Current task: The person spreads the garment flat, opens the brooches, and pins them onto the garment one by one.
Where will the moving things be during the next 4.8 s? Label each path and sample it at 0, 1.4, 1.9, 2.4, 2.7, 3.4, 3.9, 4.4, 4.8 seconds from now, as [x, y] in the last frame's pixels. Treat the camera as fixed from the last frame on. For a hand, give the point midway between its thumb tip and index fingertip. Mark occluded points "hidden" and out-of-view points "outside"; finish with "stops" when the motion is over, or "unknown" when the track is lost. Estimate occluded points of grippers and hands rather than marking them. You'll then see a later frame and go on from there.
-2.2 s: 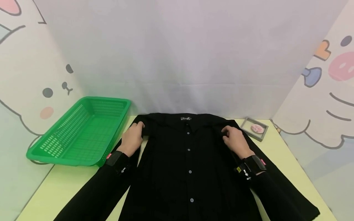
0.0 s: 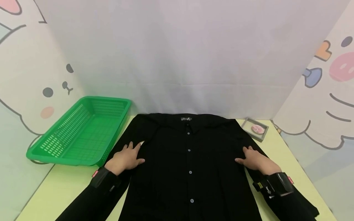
left hand: [145, 152] [168, 153] [173, 143] [161, 149] [161, 150] [143, 132] [139, 134] [149, 138] [153, 140]
right hand: [240, 153] [211, 149] [203, 142] [210, 146] [210, 146] [238, 125] [238, 140] [234, 138] [230, 138]

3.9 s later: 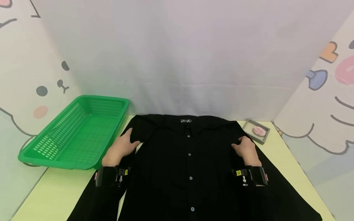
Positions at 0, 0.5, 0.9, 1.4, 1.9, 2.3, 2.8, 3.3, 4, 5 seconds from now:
left hand: [138, 135] [148, 140] [152, 142] [156, 142] [148, 140] [157, 148] [156, 146] [160, 150] [159, 149] [165, 113]
right hand: [238, 142] [235, 140] [231, 140] [228, 139] [237, 139] [226, 140] [218, 144] [216, 144] [216, 144] [203, 117]

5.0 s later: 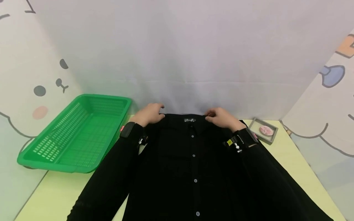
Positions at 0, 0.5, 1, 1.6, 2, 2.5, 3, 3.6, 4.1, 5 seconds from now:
left hand: [168, 112] [179, 120] [176, 113] [174, 117] [183, 126] [185, 135] [186, 129] [190, 144] [183, 167] [163, 191]
right hand: [208, 117] [208, 121] [211, 112] [208, 118] [201, 123] [200, 133] [201, 122] [198, 137] [205, 162] [227, 190]

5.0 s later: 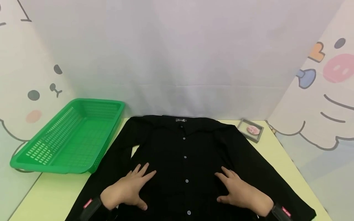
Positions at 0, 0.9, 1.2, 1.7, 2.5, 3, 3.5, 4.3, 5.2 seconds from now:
gray-framed clear hinged box: [250, 130] [250, 130] [250, 130] [250, 130] [250, 130] [248, 128] [247, 128] [241, 135] [248, 146]
round pink brooch: [253, 130] [253, 130] [253, 130] [253, 130] [253, 130] [249, 130] [250, 130] hidden [249, 148]
left hand: [156, 189] [113, 199] [102, 209] [98, 208] [121, 200] [152, 191] [161, 191] [190, 199] [184, 198]
right hand: [217, 186] [251, 186] [261, 191] [265, 195] [254, 146] [250, 136] [251, 135] [240, 141] [258, 151]

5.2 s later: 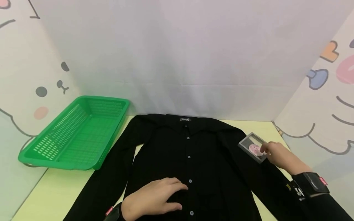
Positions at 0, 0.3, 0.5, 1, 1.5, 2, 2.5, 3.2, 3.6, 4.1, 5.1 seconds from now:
gray-framed clear hinged box: [254, 147] [254, 147] [251, 145] [228, 148] [200, 157] [195, 154] [195, 154] [199, 159] [205, 162] [204, 167] [203, 161]
round pink brooch: [255, 150] [255, 150] [252, 147] [227, 149] [198, 158] [193, 155] [192, 154] [196, 158] [202, 167] [203, 175] [201, 166]
left hand: [187, 198] [190, 195] [196, 187] [207, 164] [198, 153] [192, 147] [194, 148] [194, 149] [199, 154] [201, 160] [194, 151]
right hand: [264, 153] [264, 158] [258, 156] [231, 158] [204, 165] [202, 162] [200, 164] [212, 152] [220, 148] [220, 148] [208, 163]

